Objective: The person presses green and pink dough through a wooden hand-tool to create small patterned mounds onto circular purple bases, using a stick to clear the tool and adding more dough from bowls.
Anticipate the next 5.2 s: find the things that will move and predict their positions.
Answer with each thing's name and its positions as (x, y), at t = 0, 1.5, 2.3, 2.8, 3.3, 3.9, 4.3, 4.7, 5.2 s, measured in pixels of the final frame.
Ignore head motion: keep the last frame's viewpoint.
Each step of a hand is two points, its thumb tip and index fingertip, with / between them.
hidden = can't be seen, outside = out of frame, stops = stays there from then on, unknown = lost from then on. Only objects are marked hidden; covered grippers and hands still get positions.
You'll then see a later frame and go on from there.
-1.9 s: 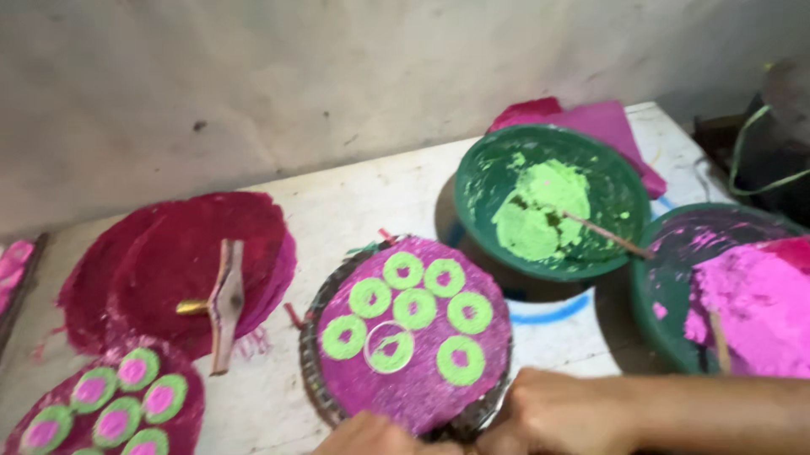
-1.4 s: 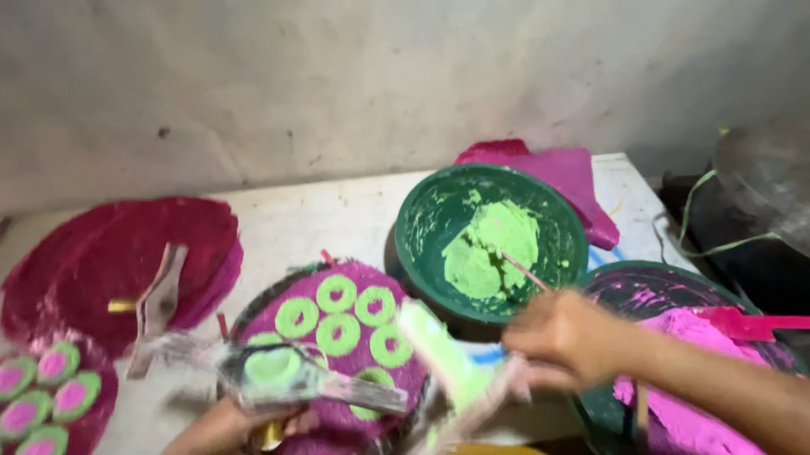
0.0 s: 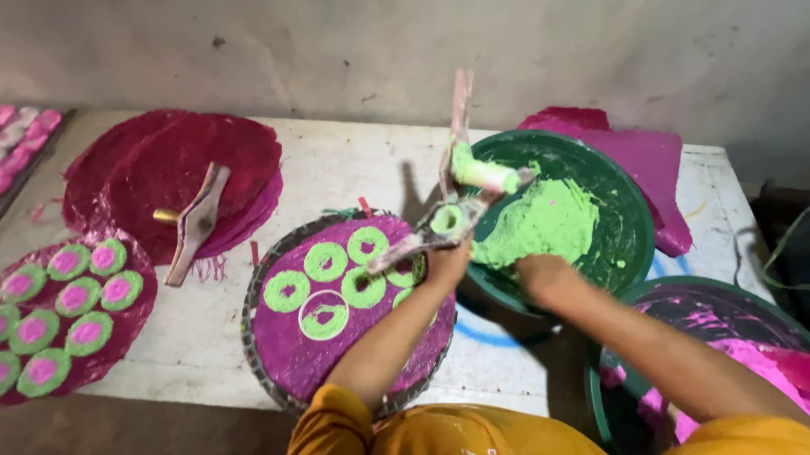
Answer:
wooden press for green dough: (453, 212) (247, 277) (242, 251) (256, 241) (305, 240) (198, 321) (216, 321) (270, 304) (319, 292)
wooden stick for green dough: (509, 265) (405, 259) (267, 291) (305, 273) (399, 281) (505, 291) stops
left hand: (474, 230)/(462, 211) (260, 291)/(256, 265) (251, 264)/(231, 235) (263, 248)/(239, 214) (316, 275)/(319, 254) (244, 344)/(258, 318) (253, 325)/(285, 314) (105, 248)/(161, 199) (242, 230)/(252, 233)
right hand: (524, 275)/(525, 276) (343, 288)/(324, 271) (301, 303)/(292, 273) (332, 297)/(337, 277) (439, 219)/(451, 189) (217, 340)/(161, 275) (204, 342)/(205, 260) (380, 319)/(373, 352) (363, 305)/(392, 324)

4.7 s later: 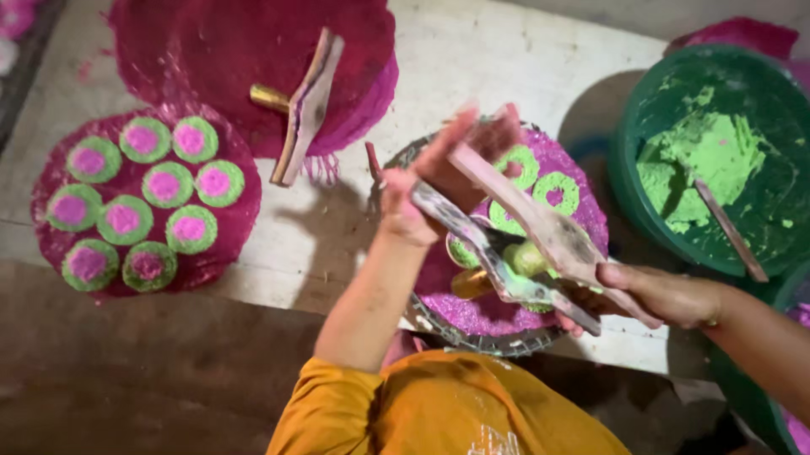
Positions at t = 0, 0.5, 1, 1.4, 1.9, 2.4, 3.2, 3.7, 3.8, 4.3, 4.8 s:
wooden press for green dough: (525, 249) (524, 224) (491, 218) (531, 250) (628, 276) (647, 296) (627, 296) (498, 266) (496, 271) (454, 253) (455, 238)
thin white ring mold: (473, 244) (473, 244) (473, 244) (473, 244) (478, 250) (485, 252) (443, 267) stops
left hand: (393, 178)/(472, 111) (435, 137)/(451, 144) (405, 129)/(426, 142) (446, 161)/(482, 162) (476, 287)/(474, 203) (486, 286)/(477, 206) (417, 297)/(378, 256) (370, 208)/(434, 175) (362, 202)/(424, 188) (335, 197)/(364, 210) (334, 178)/(361, 197)
right hand: (612, 266)/(563, 289) (576, 244)/(572, 258) (536, 246)/(530, 268) (587, 273)/(578, 306) (683, 343)/(595, 306) (697, 364)/(611, 316) (679, 362)/(597, 320) (557, 282)/(534, 315) (548, 269)/(522, 303) (495, 259)/(523, 298) (484, 251)/(498, 264)

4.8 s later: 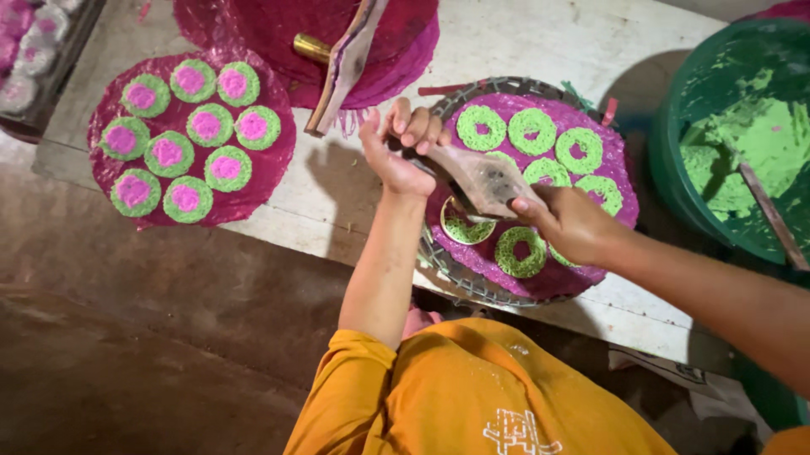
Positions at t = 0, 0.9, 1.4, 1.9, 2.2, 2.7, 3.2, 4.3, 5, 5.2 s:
wooden press for green dough: (487, 183) (638, 194) (661, 218) (679, 218) (681, 215) (687, 310) (665, 311) (667, 278) stops
wooden press for pink dough: (346, 59) (346, 59) (346, 59) (346, 59) (346, 59) (346, 59) (350, 52) (510, 179) (510, 175) (522, 178)
thin white ring mold: (467, 219) (467, 219) (474, 221) (476, 222) (479, 225) (365, 210) stops
left hand: (372, 110)/(396, 133) (460, 249)/(446, 206) (467, 262)/(454, 220) (480, 248)/(446, 192) (491, 249)/(448, 182) (387, 225)/(330, 176) (352, 99)/(329, 75) (435, 88)/(442, 118) (448, 119)/(455, 132) (457, 173)/(458, 164)
right hand: (515, 199)/(528, 219) (695, 252)/(615, 252) (717, 281)/(635, 266) (742, 277)/(655, 262) (744, 274)/(653, 257) (697, 327)/(666, 302) (704, 339)/(720, 340) (552, 191)/(550, 218) (548, 190)/(544, 209) (562, 193)/(557, 218)

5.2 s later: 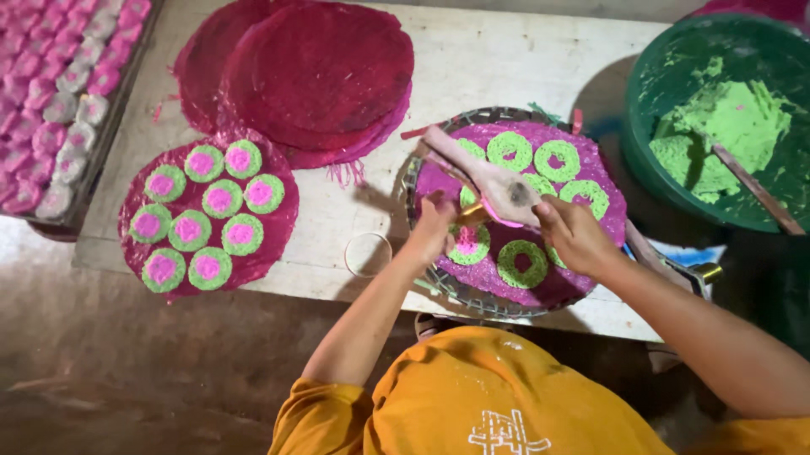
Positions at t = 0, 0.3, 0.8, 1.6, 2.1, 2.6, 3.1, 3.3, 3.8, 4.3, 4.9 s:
wooden press for pink dough: (504, 196) (553, 187) (716, 413) outside outside outside (800, 230) (794, 231) outside outside outside
left hand: (447, 203)/(448, 195) (467, 239)/(479, 204) (631, 390)/(649, 390) outside outside outside (794, 263)/(807, 248) (793, 266)/(805, 248) outside outside outside
right hand: (540, 202)/(544, 226) (585, 208)/(575, 222) (736, 447)/(750, 364) outside outside outside outside outside outside outside outside

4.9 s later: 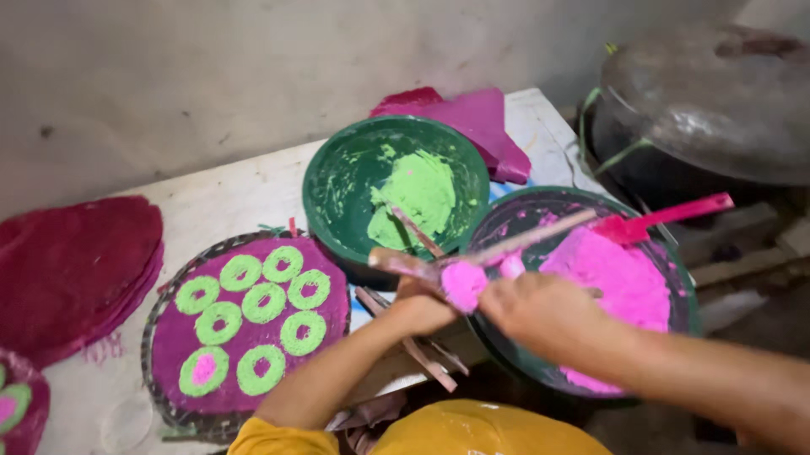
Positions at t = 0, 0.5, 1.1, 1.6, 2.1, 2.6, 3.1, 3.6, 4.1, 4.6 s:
wooden press for pink dough: (461, 281) (417, 234) (305, 260) (255, 332) (221, 330) (207, 322) (163, 293) (227, 256) (377, 295) (320, 362)
wooden stick for pink dough: (590, 293) (469, 260) (361, 305) (315, 318) (267, 324) (264, 331) (197, 333) (284, 325) (548, 334) hidden
left hand: (476, 297)/(477, 272) (421, 240)/(393, 217) (320, 246)/(278, 213) (264, 367)/(260, 313) (230, 345)/(222, 307) (215, 321)/(203, 286) (180, 288)/(153, 260) (237, 260)/(197, 228) (363, 331)/(375, 310) (342, 384)/(337, 361)
right hand: (525, 307)/(513, 290) (489, 285)/(474, 252) (387, 315)/(371, 284) (281, 349)/(271, 331) (222, 354)/(213, 335) (211, 347)/(208, 330) (219, 347)/(202, 313) (309, 343)/(304, 318) (470, 276)/(505, 206) (359, 351)/(303, 278)

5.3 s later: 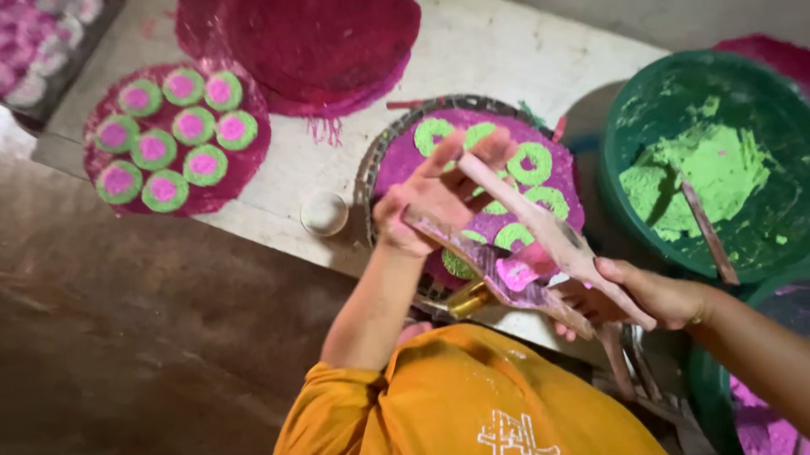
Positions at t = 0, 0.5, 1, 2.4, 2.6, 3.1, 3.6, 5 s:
wooden press for pink dough: (525, 263) (498, 218) (481, 195) (518, 144) (574, 173) (622, 225) (617, 242) (510, 227)
left hand: (408, 207)/(470, 132) (386, 141)/(416, 142) (380, 106)/(405, 108) (420, 195)/(430, 151) (399, 226)/(395, 186) (366, 229)/(352, 179) (513, 256)/(551, 205) (410, 146)/(467, 122)
right hand: (607, 256)/(549, 295) (546, 238)/(532, 263) (544, 212)/(519, 235) (573, 165)/(514, 194) (625, 206)/(531, 224) (630, 272)/(580, 300) (635, 280)/(574, 311) (582, 241)/(528, 271)

